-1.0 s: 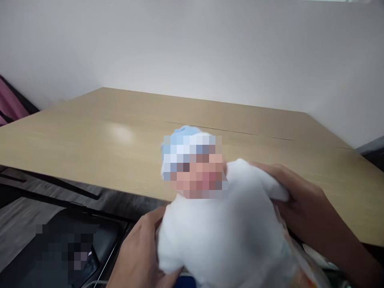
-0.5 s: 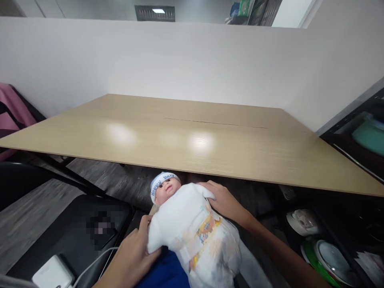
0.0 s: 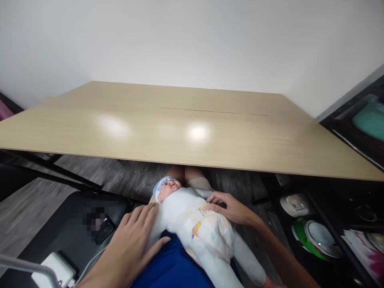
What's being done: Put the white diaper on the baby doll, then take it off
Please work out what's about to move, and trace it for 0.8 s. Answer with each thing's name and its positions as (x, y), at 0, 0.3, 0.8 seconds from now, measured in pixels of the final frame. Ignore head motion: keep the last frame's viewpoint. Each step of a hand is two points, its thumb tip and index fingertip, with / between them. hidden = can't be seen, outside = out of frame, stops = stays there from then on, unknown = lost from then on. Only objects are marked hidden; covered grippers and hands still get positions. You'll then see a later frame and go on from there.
left hand: (169, 234)/(163, 211) (206, 218)/(209, 210) (199, 218)/(196, 216)
right hand: (208, 203)/(206, 203) (209, 204)/(210, 210) (213, 193)/(216, 199)

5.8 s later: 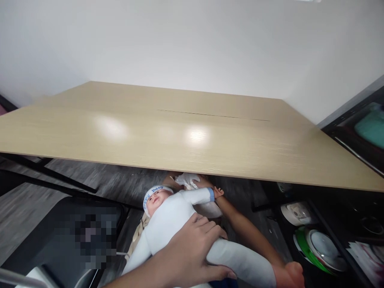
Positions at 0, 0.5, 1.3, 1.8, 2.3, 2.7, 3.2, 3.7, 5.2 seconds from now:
baby doll in white outfit: (183, 232) (183, 230) (185, 230) (186, 233) (178, 256) (200, 189) (199, 173) (198, 133) (199, 110)
left hand: (239, 283)/(230, 244) (233, 280)/(229, 243) (236, 281)/(228, 243) (161, 248)/(170, 236) (141, 254)/(135, 225) (164, 175)/(164, 162) (166, 156)/(160, 152) (177, 124)/(169, 122) (168, 110)/(166, 106)

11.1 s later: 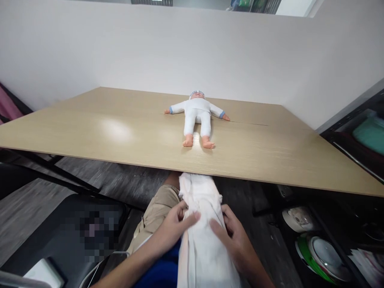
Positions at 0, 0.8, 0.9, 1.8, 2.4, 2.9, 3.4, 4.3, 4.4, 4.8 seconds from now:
baby doll in white outfit: (197, 110) (197, 110) (197, 110) (197, 110) (197, 101) (196, 96) (192, 96) (194, 104) (194, 104) (194, 101)
white diaper with orange print: (202, 224) (192, 190) (192, 190) (190, 172) (194, 164) (193, 140) (193, 137) (193, 128) stops
left hand: (200, 211)/(201, 207) (189, 183)/(188, 186) (190, 184)/(188, 185) (196, 139)/(211, 142) (206, 112)/(212, 106) (204, 98)/(207, 91) (203, 104)/(206, 98) (176, 132)/(187, 126) (174, 133)/(187, 128) (174, 130)/(186, 131)
right hand: (210, 217)/(209, 214) (207, 188)/(217, 178) (202, 181)/(210, 166) (188, 168)/(187, 153) (187, 148)/(187, 137) (188, 119)/(188, 116) unknown

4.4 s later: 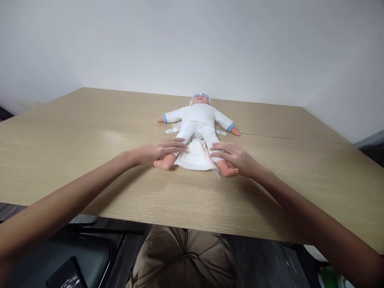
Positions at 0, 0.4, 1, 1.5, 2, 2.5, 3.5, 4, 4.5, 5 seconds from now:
baby doll in white outfit: (199, 124) (199, 132) stops
white diaper with orange print: (196, 153) (196, 153) (198, 149) (200, 125) (200, 141) (202, 146) (199, 145) (198, 140) (194, 140) (195, 141)
left hand: (170, 160)/(188, 153) (170, 156)/(187, 156) (185, 145)/(184, 145) (194, 107)/(190, 114) unknown
right hand: (222, 158)/(211, 158) (226, 156)/(210, 158) (216, 149)/(212, 152) (211, 111)/(211, 119) (221, 127)/(221, 134) (226, 144)/(231, 146) (211, 126)/(214, 130) (214, 137)/(209, 126) (187, 126)/(185, 119) (184, 131)/(185, 121)

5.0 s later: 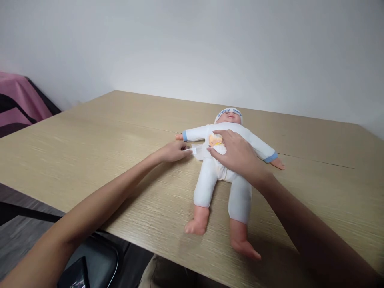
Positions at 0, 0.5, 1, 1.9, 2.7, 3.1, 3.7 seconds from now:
white diaper with orange print: (222, 158) (224, 158) (224, 158) (229, 161) stops
left hand: (193, 151)/(184, 153) (222, 135)/(215, 143) (217, 136)/(213, 134) (222, 183)/(212, 180) (222, 175)/(213, 177) (220, 172)/(206, 163) (222, 172)/(216, 170)
right hand: (210, 146)/(212, 134) (214, 142)/(216, 129) (222, 140)/(216, 130) (237, 188)/(237, 187) (229, 189)/(229, 184) (236, 178)/(246, 173) (232, 178)/(237, 184)

